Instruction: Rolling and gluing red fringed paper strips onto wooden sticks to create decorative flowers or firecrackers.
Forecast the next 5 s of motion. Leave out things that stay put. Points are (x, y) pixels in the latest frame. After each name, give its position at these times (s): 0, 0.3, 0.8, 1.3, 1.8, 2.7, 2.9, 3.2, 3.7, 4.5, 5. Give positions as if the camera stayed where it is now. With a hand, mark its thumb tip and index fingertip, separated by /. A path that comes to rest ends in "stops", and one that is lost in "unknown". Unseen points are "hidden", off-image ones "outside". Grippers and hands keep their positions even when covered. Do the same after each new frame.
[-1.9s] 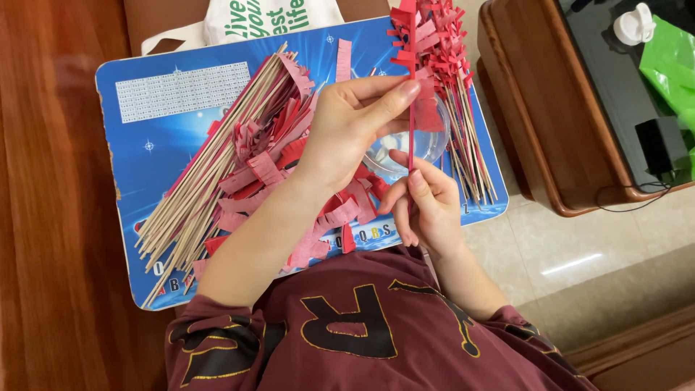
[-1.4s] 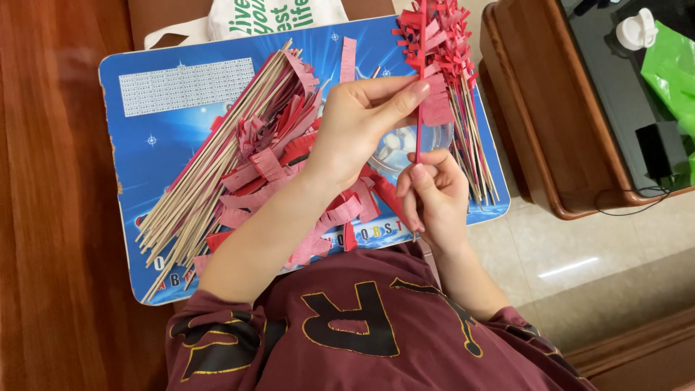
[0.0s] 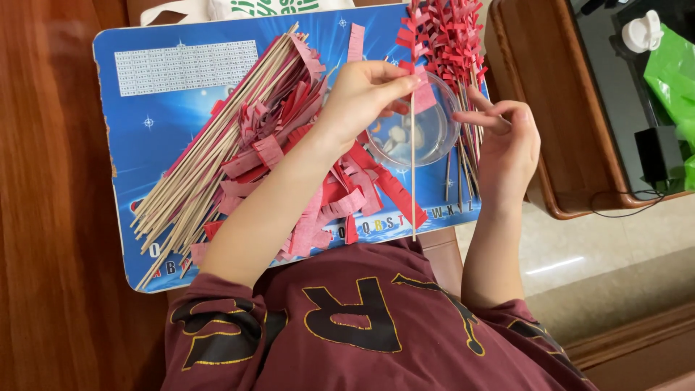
wooden stick wrapped in red paper fringe: (413, 111) (420, 119) (425, 120) (413, 90) (424, 83) (446, 100) stops
left hand: (413, 81)/(415, 81) (423, 86)/(424, 92) (419, 77)/(423, 78) (403, 54)/(405, 61) (413, 52)/(425, 60) (444, 94)/(458, 102) (446, 95)/(459, 101) (447, 99)/(459, 106) (448, 108)/(463, 104) (449, 111)/(463, 107) (448, 105)/(462, 102)
right hand: (524, 109)/(491, 110) (500, 117)/(471, 115) (473, 129)/(456, 124) (457, 145)/(444, 135) (435, 143)/(444, 134) (449, 155)/(453, 146) (451, 157)/(452, 145) (453, 160)/(450, 150) (457, 166)/(446, 156) (454, 165)/(440, 156) (436, 167)/(437, 157)

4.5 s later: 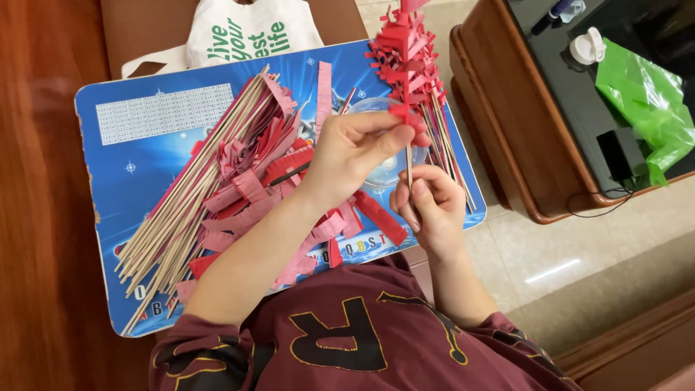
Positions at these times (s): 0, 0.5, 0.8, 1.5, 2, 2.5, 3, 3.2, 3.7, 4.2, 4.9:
wooden stick wrapped in red paper fringe: (407, 122) (407, 120) (405, 115) (413, 123) (409, 126) (449, 119) (437, 118) (426, 121) hidden hidden hidden
left hand: (404, 134)/(417, 129) (403, 129)/(417, 124) (400, 128)/(419, 126) (395, 121)/(420, 125) (396, 120)/(405, 114) (377, 99)/(399, 102) (269, 44)/(302, 42) (271, 46)/(304, 44) (233, 44)/(249, 57) (232, 115)/(230, 116) (230, 118)/(229, 114)
right hand: (420, 181)/(407, 174) (406, 185)/(406, 175) (410, 185)/(399, 183) (428, 183)/(407, 194) (417, 177)/(396, 178) (449, 176)/(428, 184) (449, 141)/(455, 137) (435, 147)/(440, 141) (444, 141)/(449, 136) (431, 125)/(427, 120) (422, 134)/(420, 126)

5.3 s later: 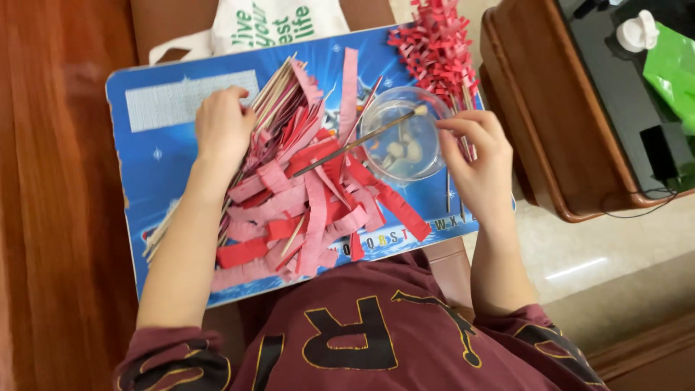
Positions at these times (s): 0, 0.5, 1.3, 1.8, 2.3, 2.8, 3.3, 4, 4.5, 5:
thin pink-sided wooden stick: hidden (233, 97) (528, 224) (497, 138) (494, 153) (486, 165) (498, 166) (524, 177) (516, 195) (474, 151)
red and pink fringed paper strip: (346, 224) (346, 224) (346, 224) (346, 224) (346, 224) (346, 224) (346, 224) (346, 224) (346, 224) (309, 210)
left hand: (248, 107)/(246, 94) (232, 94)/(227, 68) (464, 299)/(500, 277) (320, 341)/(335, 327) (319, 178)/(305, 196) (319, 158)/(296, 159) (317, 164)/(309, 152) (298, 158)/(299, 144) (260, 149)/(257, 127) (288, 228)/(278, 237)
right hand: (443, 134)/(442, 125) (442, 139)/(441, 129) (490, 204)/(443, 174) (532, 156)/(503, 146) (522, 142)/(496, 155) (460, 146)/(449, 157) (494, 147)/(470, 156) (476, 157)/(459, 164) (473, 174)/(465, 167) (467, 151)/(459, 147)

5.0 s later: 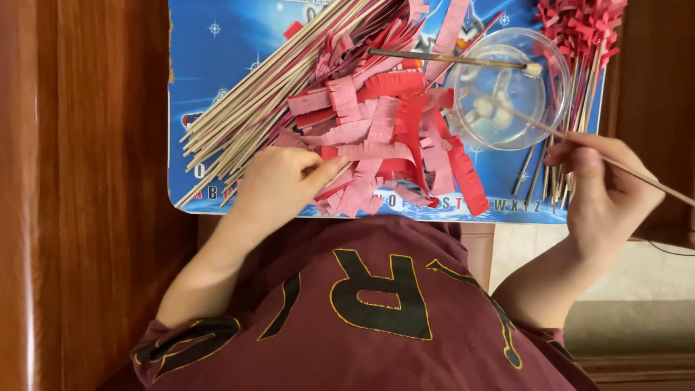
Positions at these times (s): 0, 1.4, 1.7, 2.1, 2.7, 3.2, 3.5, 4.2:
thin pink-sided wooden stick: (586, 150) (544, 148) (521, 141) (525, 135) (513, 135) (375, 98) (371, 104) (559, 114)
red and pink fringed paper strip: (371, 152) (470, 102) (456, 60) (448, 24) outside (320, 46) outside (559, 68)
left hand: (341, 165)/(323, 171) (426, 42)/(425, 30) outside outside outside outside outside outside
right hand: (578, 147)/(568, 139) (538, 170)/(546, 142) (517, 165)/(522, 139) (519, 160)/(526, 135) (508, 159)/(514, 135) (386, 110)/(377, 82) (375, 124)/(366, 102) (537, 156)/(565, 123)

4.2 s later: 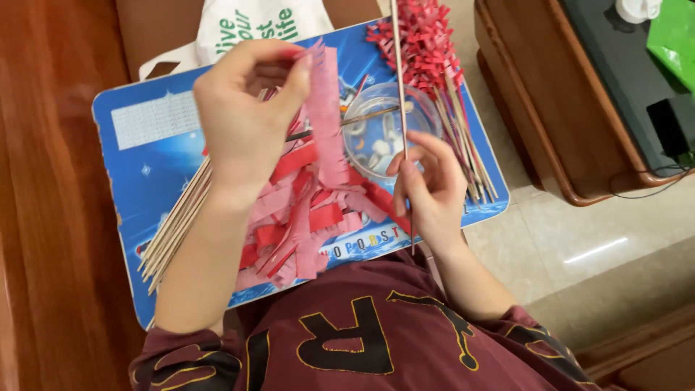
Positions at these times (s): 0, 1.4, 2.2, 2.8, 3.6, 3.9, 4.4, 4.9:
thin pink-sided wooden stick: (404, 128) (376, 151) (377, 166) (373, 186) (371, 180) (370, 178) (375, 177) (375, 174)
red and pink fringed paper strip: (326, 119) (354, 75) (375, 108) (354, 133) (362, 128) (362, 127) (366, 130) (359, 127)
left hand: (306, 62)/(298, 52) (323, 60)/(332, 37) (322, 73)/(326, 54) (318, 96)/(334, 87) (312, 79)/(325, 65) (310, 74)/(324, 58) (316, 81)/(326, 61) (316, 78)/(324, 56)
right hand: (407, 164)/(411, 133) (387, 183)/(390, 155) (388, 187)/(391, 163) (386, 197)/(385, 173) (379, 200)/(378, 169) (383, 193)/(379, 170) (381, 192)/(382, 169) (384, 183)/(384, 169)

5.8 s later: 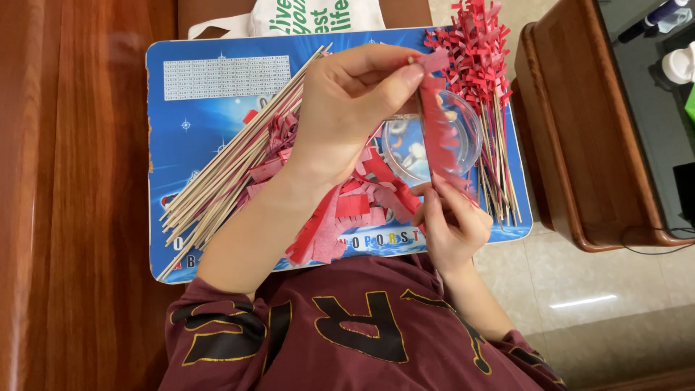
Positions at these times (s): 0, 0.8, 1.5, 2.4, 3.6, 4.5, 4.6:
thin pink-sided wooden stick: (433, 179) (429, 177) (427, 175) (429, 173) (423, 169) (418, 155) (420, 155)
red and pink fringed paper strip: (440, 130) (436, 130) (429, 130) (435, 124) (440, 119) (430, 113) (433, 109)
left hand: (409, 75)/(422, 59) (415, 77)/(424, 59) (413, 77)/(415, 58) (403, 69)/(426, 48) (417, 70)/(440, 73) (400, 65)/(417, 54) (404, 69)/(414, 48)
right hand: (432, 190)/(434, 179) (428, 188)/(433, 170) (428, 185)/(433, 177) (428, 189)/(431, 168) (431, 193)/(427, 167) (417, 186)/(415, 174) (417, 188)/(415, 176)

